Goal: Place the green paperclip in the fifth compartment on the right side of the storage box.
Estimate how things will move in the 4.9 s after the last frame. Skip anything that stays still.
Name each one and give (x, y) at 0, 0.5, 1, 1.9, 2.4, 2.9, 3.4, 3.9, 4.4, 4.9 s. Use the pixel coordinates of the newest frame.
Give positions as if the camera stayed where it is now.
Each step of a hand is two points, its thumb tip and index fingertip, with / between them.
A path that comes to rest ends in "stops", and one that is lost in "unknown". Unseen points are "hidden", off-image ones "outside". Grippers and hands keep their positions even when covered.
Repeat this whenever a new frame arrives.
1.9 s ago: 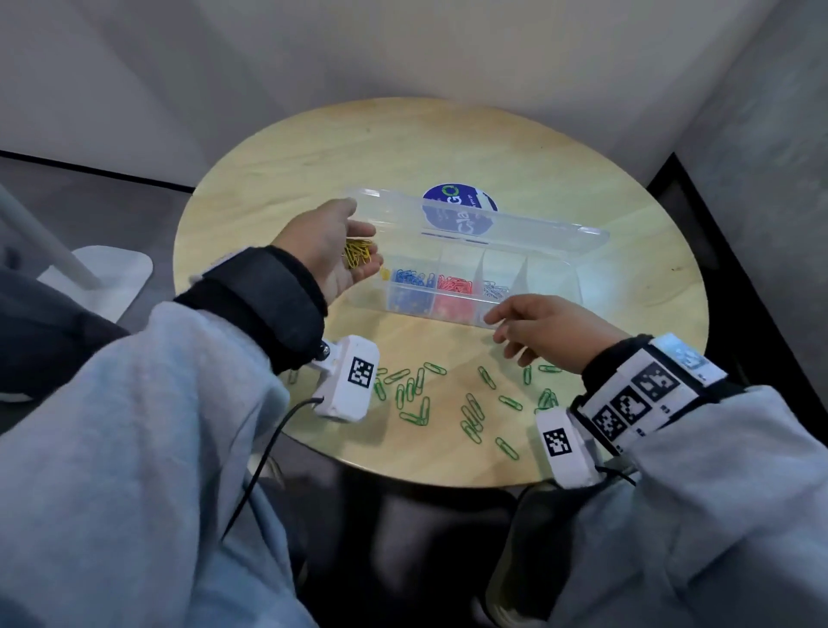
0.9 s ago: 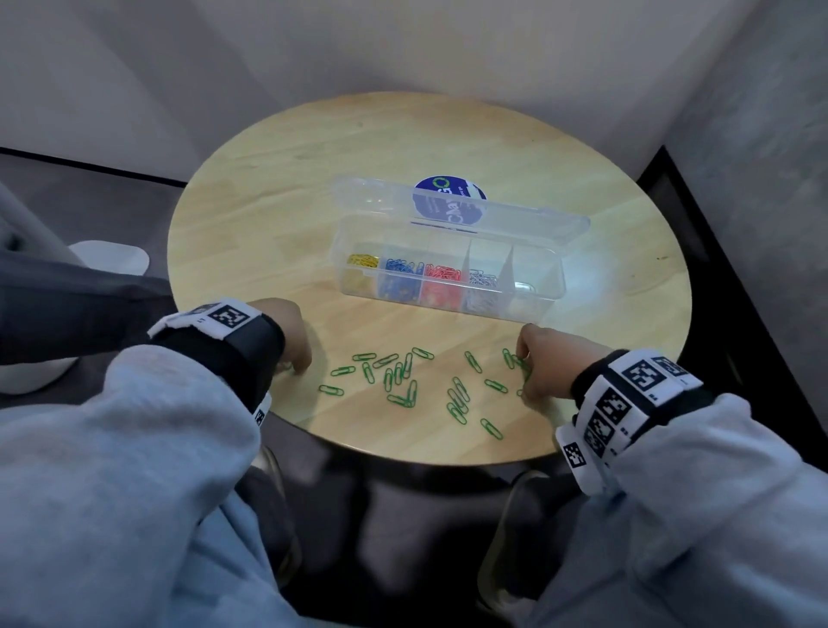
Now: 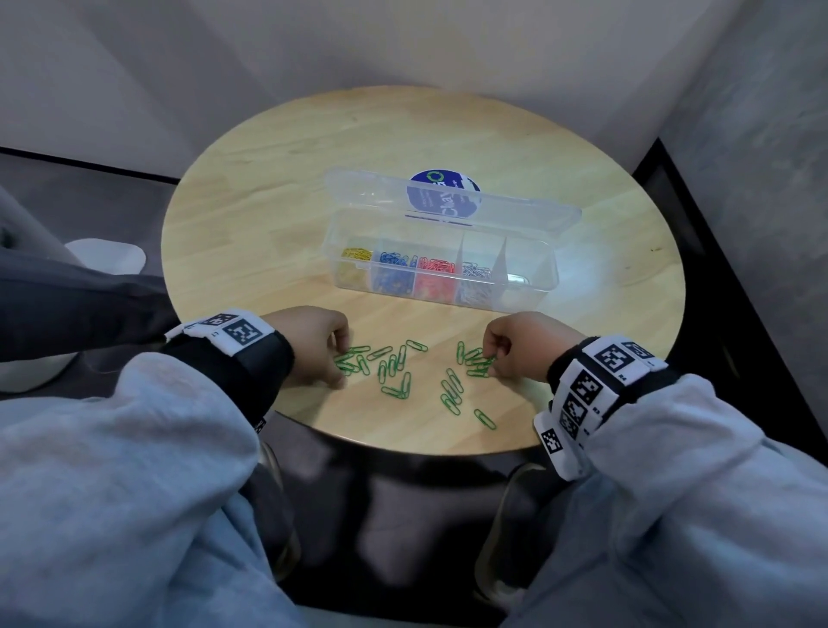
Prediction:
bunch of green paperclips: (352, 363) (359, 363) (362, 364) (353, 288) hidden hidden hidden hidden (354, 300) (352, 303)
bunch of green paperclips: (479, 363) (476, 360) (478, 359) (507, 308) (482, 332) (462, 352) (463, 359) (464, 349) (473, 312) (495, 328)
left hand: (347, 385)/(344, 353) (353, 372)/(349, 364) (348, 371)/(351, 373) (352, 279)/(362, 275) (381, 313)/(348, 320) (366, 365)/(364, 349) (364, 366)/(363, 360) (364, 358)/(364, 365) (360, 298)/(356, 281) (372, 298)/(360, 292)
right hand: (488, 367)/(488, 357) (488, 365)/(489, 362) (492, 370)/(497, 370) (502, 295)/(498, 296) (487, 348)/(453, 330) (462, 354)/(456, 344) (476, 361)/(476, 362) (469, 352)/(478, 355) (475, 325)/(479, 308) (479, 314)/(482, 314)

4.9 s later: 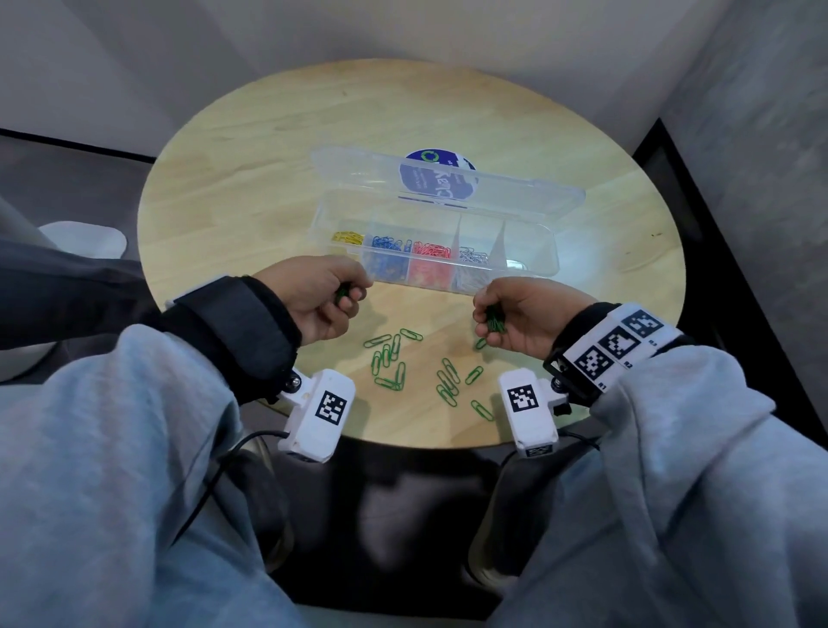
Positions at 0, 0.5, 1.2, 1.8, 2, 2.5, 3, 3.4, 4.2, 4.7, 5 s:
bunch of green paperclips: (343, 291) (367, 319) (396, 353) (398, 361) (398, 362) (398, 363) (366, 312) (371, 306) (436, 261) (502, 234) (516, 266)
bunch of green paperclips: (494, 317) hidden hidden hidden (482, 341) (473, 350) (464, 360) (457, 367) (548, 253) (520, 266) (520, 266)
left hand: (364, 285)/(352, 279) (395, 350)/(375, 331) (403, 383)/(388, 349) (405, 370)/(395, 356) (404, 371)/(394, 356) (401, 367)/(392, 364) (392, 303)/(388, 304) (390, 298)/(383, 292) (455, 232)/(486, 243) (538, 183)/(535, 222) (557, 167)/(524, 224)
right hand: (476, 302)/(481, 302) (480, 361)/(483, 336) (473, 388)/(471, 364) (479, 377)/(485, 371) (479, 367)/(477, 357) (457, 353)/(465, 351) (442, 378)/(450, 374) (456, 357)/(465, 361) (562, 229)/(543, 223) (577, 206)/(541, 219) (582, 235)/(570, 233)

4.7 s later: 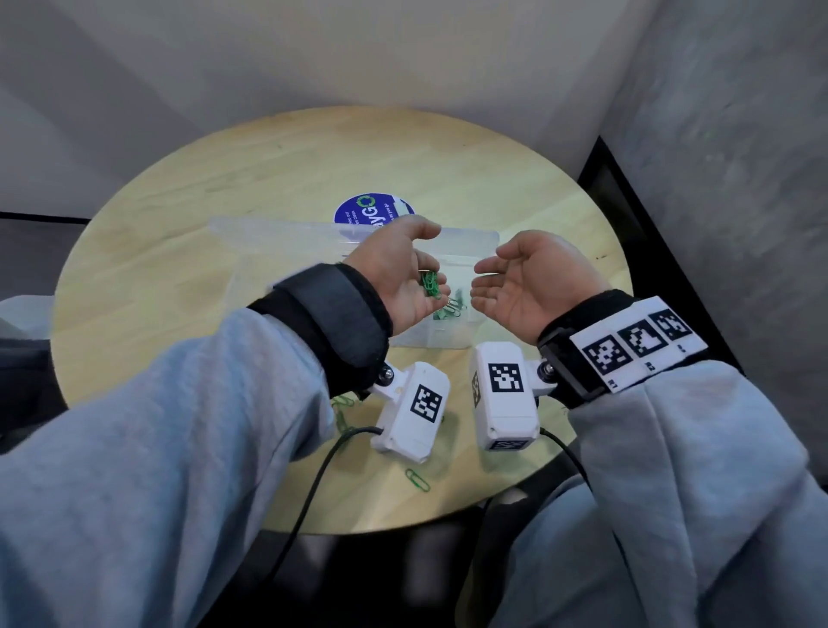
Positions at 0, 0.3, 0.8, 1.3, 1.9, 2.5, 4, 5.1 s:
bunch of green paperclips: (430, 282) (450, 311) stops
small bunch of green paperclips: (335, 425) (335, 425) (335, 425) (335, 425) (345, 414) (352, 421) (340, 431) (282, 414)
small bunch of green paperclips: (430, 421) (430, 421) (430, 421) (418, 435) (407, 443) (402, 452) (419, 388) (339, 431)
left hand: (445, 235)/(453, 271) (459, 218)/(449, 271) (327, 383)/(329, 380) (304, 450)/(288, 439) (345, 450)/(337, 385) (342, 424)/(345, 411) (340, 434)/(306, 426) (287, 406)/(280, 409)
right hand: (491, 253)/(461, 266) (499, 282)/(484, 282) (431, 389)/(443, 383) (414, 486)/(430, 434) (428, 445)/(422, 439) (415, 443)/(416, 444) (415, 377)/(399, 386) (339, 431)/(338, 420)

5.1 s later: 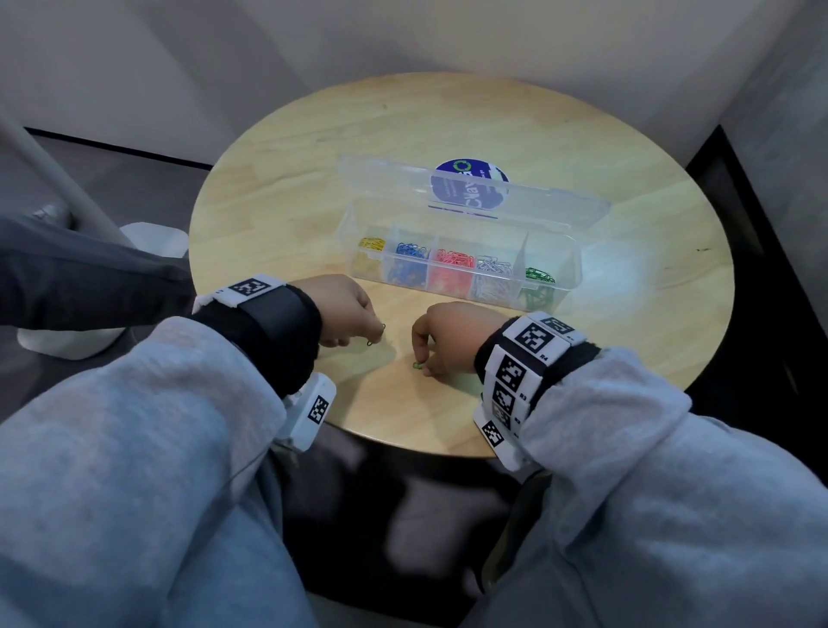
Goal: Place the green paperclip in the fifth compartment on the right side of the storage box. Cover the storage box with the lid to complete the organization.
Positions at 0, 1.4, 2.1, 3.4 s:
small bunch of green paperclips: (375, 339) (525, 247) (546, 266) hidden
small bunch of green paperclips: (420, 365) (548, 269) (548, 269) hidden
clear plastic storage box lid: (474, 192) (474, 192) (474, 192) (468, 252)
left hand: (382, 332)/(375, 334) (528, 252)/(523, 252) (540, 243)/(560, 222) (368, 280)/(380, 253)
right hand: (421, 365)/(419, 356) (582, 260)/(559, 245) (623, 247)/(605, 256) (535, 304)/(524, 263)

